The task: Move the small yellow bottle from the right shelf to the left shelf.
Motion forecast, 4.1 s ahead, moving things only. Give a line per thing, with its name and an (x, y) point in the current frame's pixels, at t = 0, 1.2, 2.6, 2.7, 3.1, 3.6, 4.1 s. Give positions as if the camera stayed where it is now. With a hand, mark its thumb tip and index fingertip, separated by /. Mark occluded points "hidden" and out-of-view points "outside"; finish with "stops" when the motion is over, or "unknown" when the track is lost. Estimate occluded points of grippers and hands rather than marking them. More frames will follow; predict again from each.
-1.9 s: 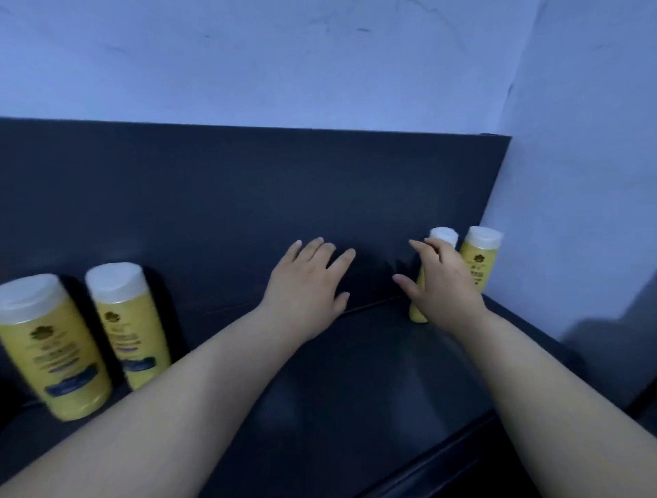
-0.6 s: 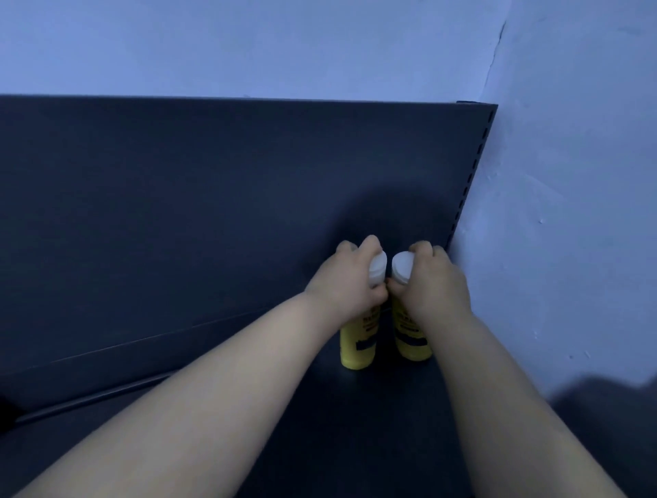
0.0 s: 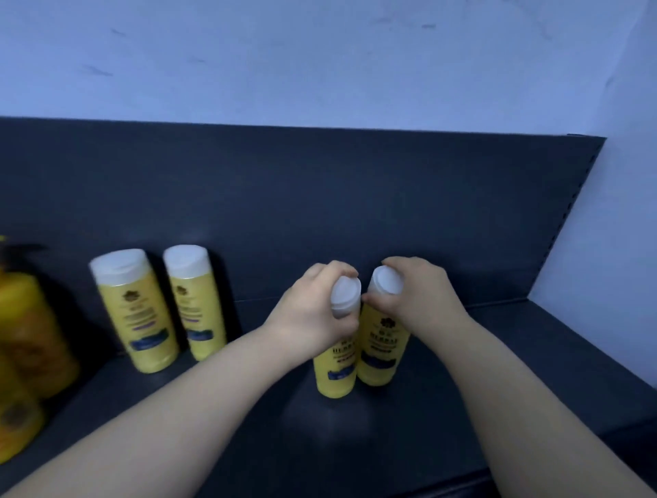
small yellow bottle with white cap: (339, 339) (158, 348) (174, 325) stops
small yellow bottle with white cap: (383, 329) (218, 333) (234, 305) stops
left hand: (355, 316)/(360, 273) (171, 304)/(167, 259) (152, 363)/(180, 296) (162, 398)/(192, 318) outside/(338, 448) unknown
right hand: (359, 297)/(380, 279) (206, 285)/(239, 254) (169, 351)/(209, 291) (177, 384)/(225, 313) outside/(459, 430) unknown

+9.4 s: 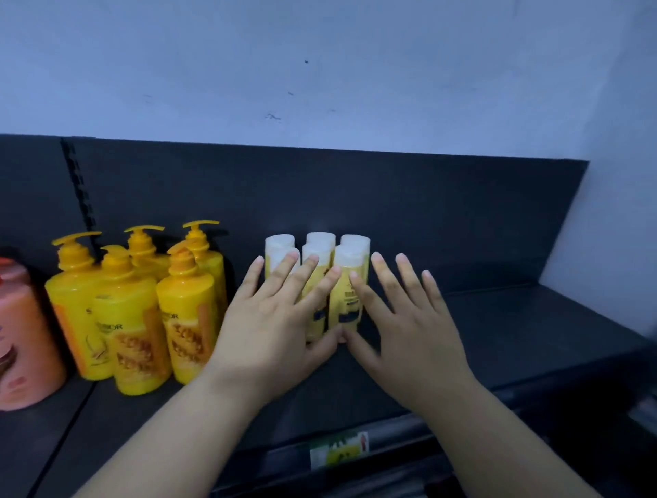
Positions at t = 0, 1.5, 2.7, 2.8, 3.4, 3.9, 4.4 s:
small yellow bottle with white cap: outside outside outside outside outside (656, 419) (305, 483)
small yellow bottle with white cap: hidden outside outside outside outside outside (442, 492)
left hand: (340, 325)/(331, 271) outside outside outside outside outside (359, 398)/(331, 365)
right hand: (347, 325)/(357, 279) outside outside outside outside outside (453, 385)/(449, 376)

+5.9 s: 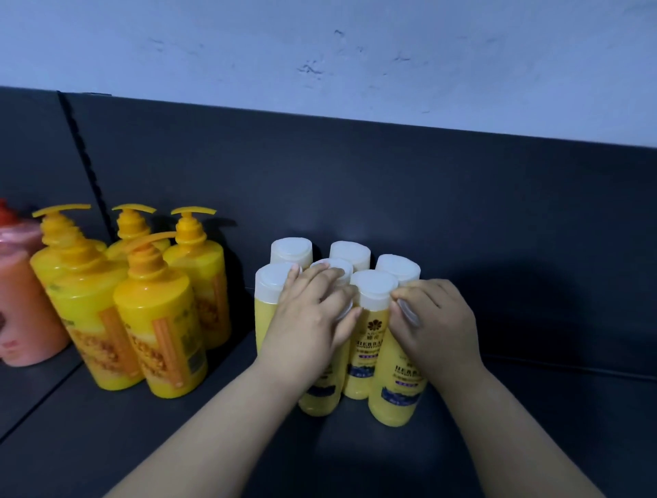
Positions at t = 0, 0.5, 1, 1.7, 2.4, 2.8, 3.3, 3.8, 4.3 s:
left hand: (355, 305)/(346, 293) (330, 346)/(333, 287) outside/(294, 384) unknown
right hand: (399, 296)/(400, 296) (346, 334)/(364, 285) outside/(333, 404) unknown

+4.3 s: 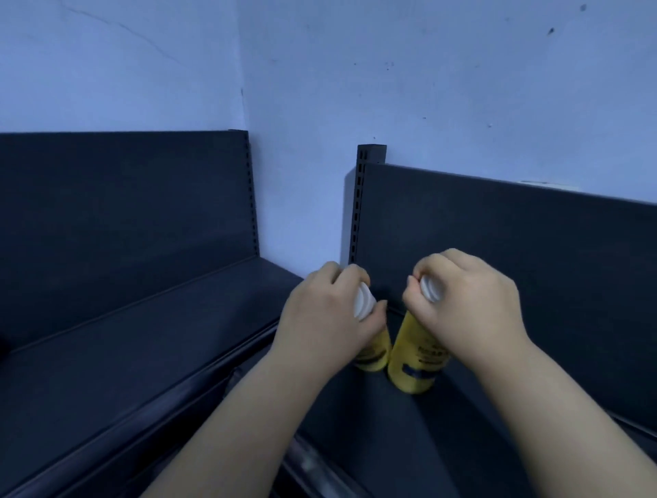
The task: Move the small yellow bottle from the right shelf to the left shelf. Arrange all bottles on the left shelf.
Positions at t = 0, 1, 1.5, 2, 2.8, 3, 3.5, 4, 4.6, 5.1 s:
small yellow bottle with white cap: (371, 331) hidden outside outside outside outside outside hidden hidden hidden
small yellow bottle with white cap: (421, 341) outside outside outside outside outside outside hidden hidden hidden

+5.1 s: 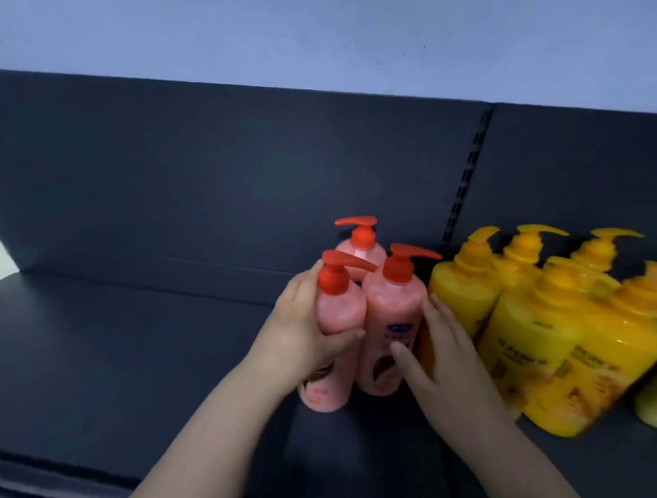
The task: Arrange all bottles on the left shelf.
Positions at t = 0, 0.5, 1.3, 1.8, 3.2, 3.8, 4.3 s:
pink pump bottle: (332, 339) (282, 335) (200, 322) (210, 321) (234, 320) (234, 321) (230, 345)
pink pump bottle: (390, 327) (357, 331) (254, 312) (254, 312) (254, 312) (279, 310) (286, 341)
pink pump bottle: (360, 259) (360, 259) (349, 292) (345, 292) (337, 291) (337, 271) (337, 271)
left hand: (363, 335)/(336, 261) (299, 329)/(278, 273) (213, 311)/(195, 266) (223, 311)/(203, 265) (249, 313)/(227, 260) (248, 314)/(227, 263) (242, 341)/(228, 279)
right hand: (389, 342)/(418, 287) (338, 319)/(380, 277) (333, 262)/(371, 240) (326, 270)/(363, 248) (324, 259)/(346, 237) (265, 277)/(295, 241) (259, 321)/(302, 269)

